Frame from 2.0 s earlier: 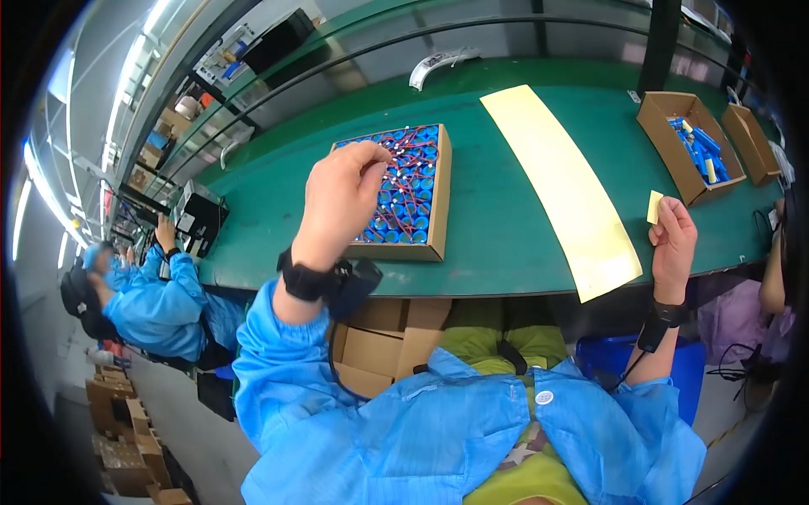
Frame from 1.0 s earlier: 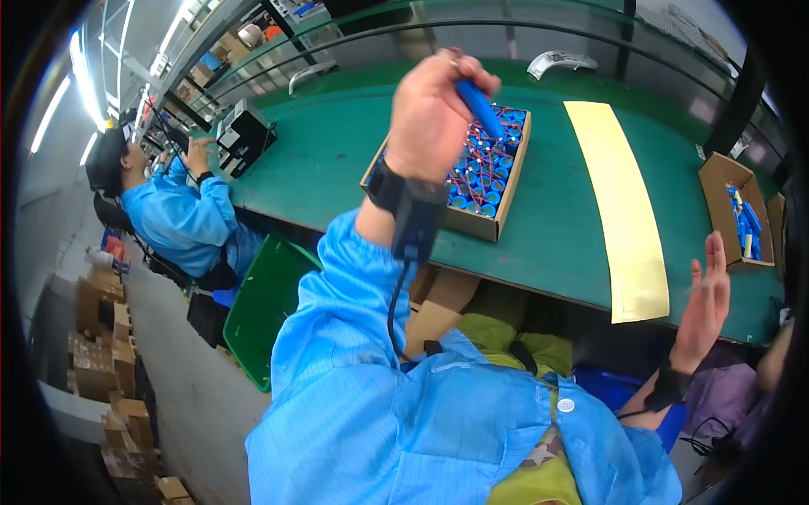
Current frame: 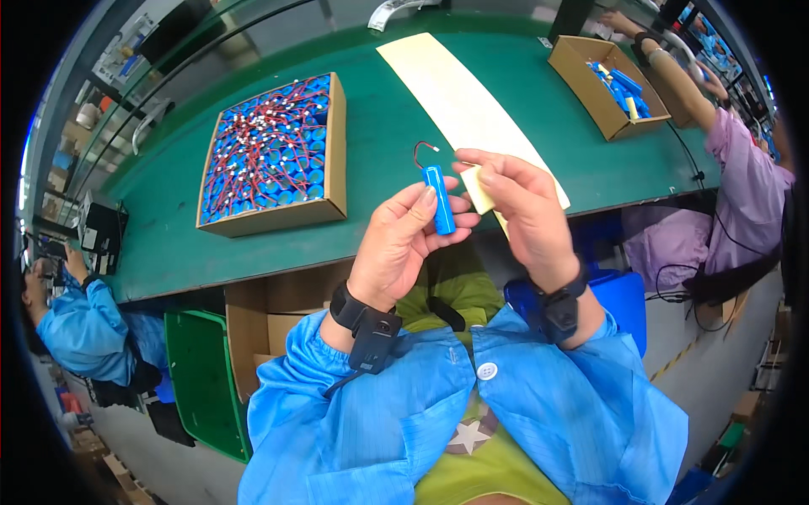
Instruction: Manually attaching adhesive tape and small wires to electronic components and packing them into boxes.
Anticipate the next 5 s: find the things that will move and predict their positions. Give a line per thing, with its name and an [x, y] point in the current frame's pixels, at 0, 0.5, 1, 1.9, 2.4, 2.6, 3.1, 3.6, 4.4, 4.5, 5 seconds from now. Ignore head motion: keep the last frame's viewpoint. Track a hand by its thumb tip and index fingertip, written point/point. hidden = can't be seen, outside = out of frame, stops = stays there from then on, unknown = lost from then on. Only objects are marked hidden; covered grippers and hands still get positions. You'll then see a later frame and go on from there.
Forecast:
blue battery with wire: [439, 199] [444, 202] [436, 199] [617, 77] hidden hidden hidden hidden hidden hidden hidden
blue battery with wire: hidden hidden hidden hidden hidden hidden hidden hidden [351, 122] [429, 193] [452, 195]
small yellow tape piece: [478, 189] [460, 195] [448, 193] hidden hidden hidden hidden hidden hidden hidden hidden
small yellow tape piece: hidden hidden hidden hidden hidden hidden [569, 147] [573, 142] [578, 135] [566, 135] [486, 201]
left hand: [428, 188]/[450, 180] [435, 189]/[461, 182] [451, 195]/[454, 182] [482, 223]/[492, 219] [489, 224]/[496, 203] [493, 226]/[497, 208] [438, 177]/[446, 150] [341, 112]/[333, 102] [324, 91]/[358, 110] [413, 150]/[448, 184] [444, 195]/[459, 182]
right hand: [488, 173]/[477, 186] [471, 174]/[463, 184] [457, 185]/[457, 167] [614, 73]/[618, 70] [516, 214]/[523, 208] [523, 203]/[531, 206] [579, 143]/[574, 145] [585, 144]/[575, 133] [585, 135]/[573, 122] [575, 138]/[565, 124] [501, 188]/[486, 193]

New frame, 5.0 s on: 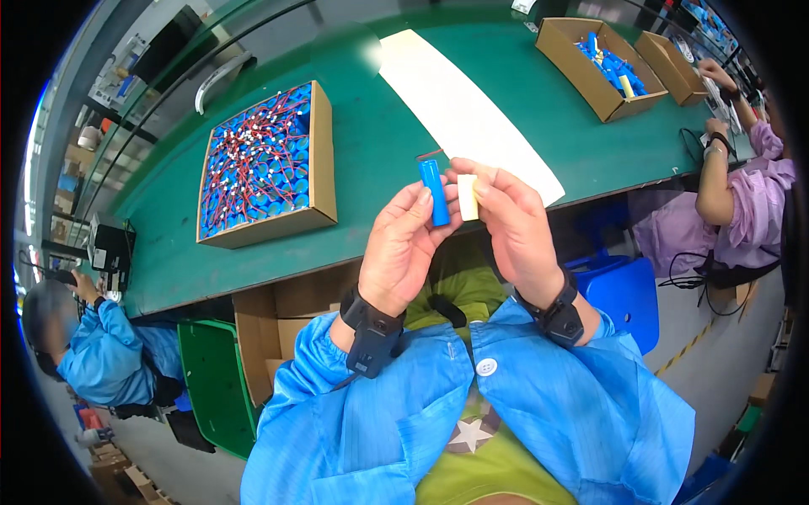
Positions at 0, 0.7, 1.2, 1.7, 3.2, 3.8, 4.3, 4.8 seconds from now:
long yellow adhesive tape sheet: [468, 114] [468, 114] [468, 114] [468, 114] [452, 115] [441, 178] [411, 43] [471, 136]
blue battery with wire: [435, 193] [438, 194] [462, 198] [611, 65] hidden hidden hidden hidden
left hand: [425, 193]/[442, 179] [438, 204]/[445, 181] [469, 195]/[481, 187] [478, 215]/[491, 211] [498, 191]/[478, 133] [420, 264]/[433, 258] [202, 43]/outside [459, 139]/[427, 93]
right hand: [482, 182]/[467, 188] [463, 179]/[456, 182] [472, 179]/[442, 181] [602, 64]/[600, 61] [506, 144]/[519, 133] [484, 210]/[503, 199] [527, 63]/[535, 60] [500, 118]/[497, 95]

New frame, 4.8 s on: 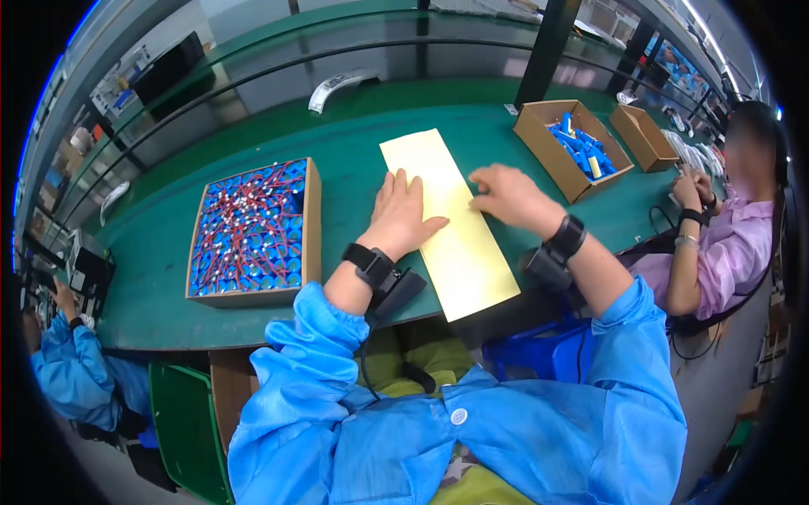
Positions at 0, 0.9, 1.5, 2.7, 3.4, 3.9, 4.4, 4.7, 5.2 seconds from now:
blue battery with wire: hidden hidden hidden hidden [236, 187] [371, 293] [438, 273] [421, 273] [416, 276]
small yellow tape piece: hidden hidden hidden hidden hidden [508, 182] [494, 264] [468, 258] [436, 268]
left hand: [439, 222]/[412, 177] [460, 219]/[428, 162] [454, 205]/[451, 221] [307, 197]/[302, 187] [217, 163]/[230, 161] [388, 287]/[365, 230] [431, 262]/[442, 243] [413, 263]/[427, 244] [406, 259]/[427, 249]
right hand: [478, 204]/[476, 181] [457, 166]/[458, 161] [486, 150]/[496, 143] unknown

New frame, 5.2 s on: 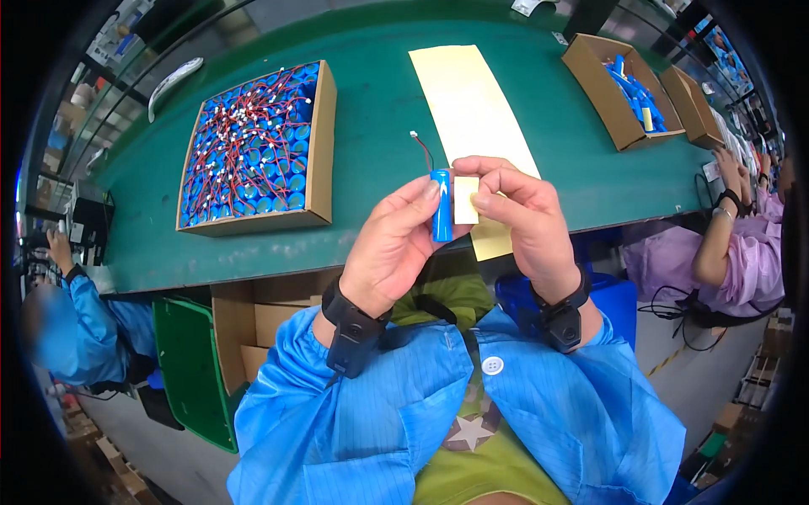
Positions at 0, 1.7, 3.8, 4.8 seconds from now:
blue battery with wire: [441, 206] [637, 60] hidden hidden
small yellow tape piece: hidden hidden [467, 154] [456, 167]
left hand: [431, 185]/[455, 174] [283, 100]/[292, 86] [428, 144]/[453, 132] [459, 164]/[464, 154]
right hand: [484, 196]/[479, 208] [634, 62]/[634, 58] [482, 130]/[485, 130] [468, 155]/[476, 146]

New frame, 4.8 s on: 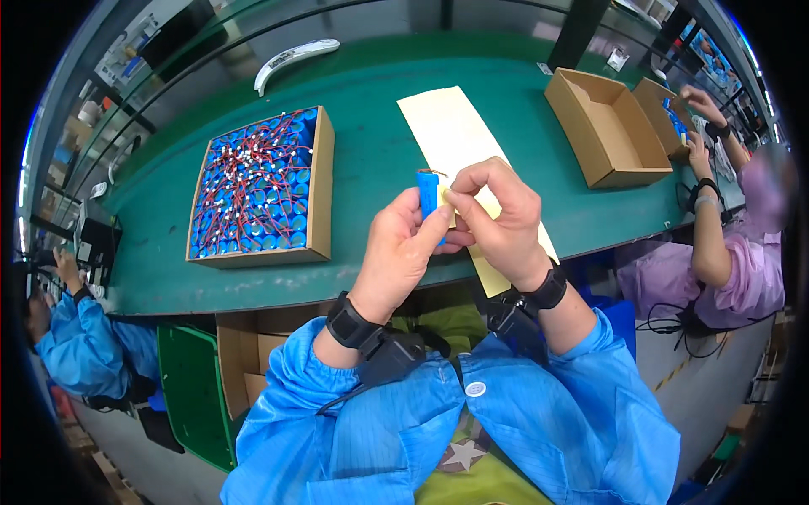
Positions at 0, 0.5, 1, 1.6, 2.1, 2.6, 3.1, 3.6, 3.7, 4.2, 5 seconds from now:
blue battery with wire: [430, 202] [441, 212] [435, 211] [415, 207] [438, 220] [439, 199] [530, 232] [603, 133] stops
small yellow tape piece: [446, 206] [456, 210] [452, 216] [472, 259] [455, 218] [452, 201] [531, 237] [606, 134] stops
left hand: [448, 203]/[454, 193] [442, 197]/[464, 183] [436, 190]/[457, 201] [418, 185]/[447, 193] [430, 192]/[466, 194] [464, 212]/[477, 200] [514, 272]/[532, 277] [297, 121]/[300, 118] [308, 124]/[307, 117] [307, 124]/[310, 117] [460, 194]/[435, 147]
right hand: [456, 194]/[464, 186] [458, 210]/[460, 205] [462, 222]/[474, 218] [473, 255]/[490, 248] [467, 204]/[467, 209] [503, 186]/[490, 171] [584, 204]/[528, 207] [614, 129]/[617, 120] [621, 130]/[627, 120] [466, 149]/[461, 145] [461, 132]/[471, 136]

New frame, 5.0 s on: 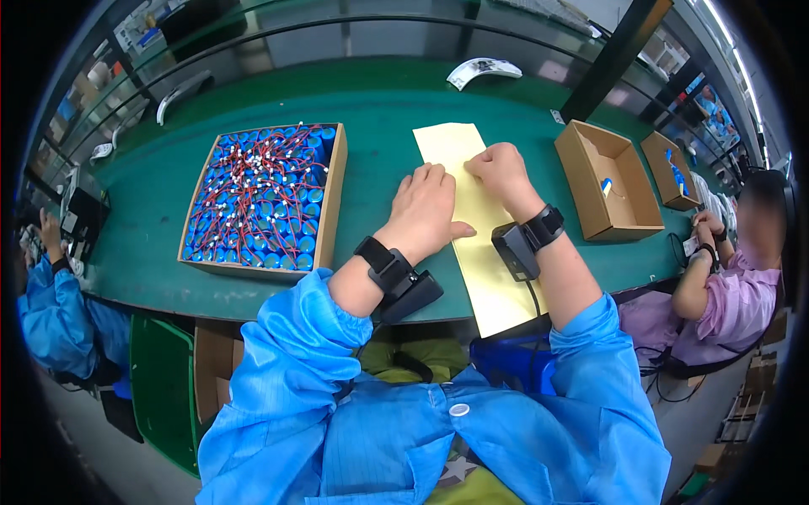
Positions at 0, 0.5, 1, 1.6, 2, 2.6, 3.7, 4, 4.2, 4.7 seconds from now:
blue battery with wire: hidden hidden hidden hidden [305, 135] [442, 242] [445, 253] [447, 253] [449, 254] [423, 232]
small yellow tape piece: hidden hidden [532, 162] [524, 158] [521, 196] hidden [465, 252] [467, 252] [465, 252] [442, 236]
left hand: [464, 232]/[446, 182] [463, 229]/[448, 178] [417, 185]/[418, 159] [321, 147]/[318, 132] [293, 140]/[290, 125] [456, 246]/[459, 221] [436, 247]/[462, 236] [433, 246]/[458, 233] [435, 247]/[460, 236] [442, 239]/[453, 237]
right hand: [472, 170]/[480, 175] [468, 164]/[474, 168] [545, 156]/[540, 162] [536, 151]/[533, 161] [530, 186]/[529, 189] [454, 297]/[449, 276] [479, 234]/[471, 245] [483, 236]/[477, 248] [479, 236]/[474, 245] [514, 208]/[537, 178]

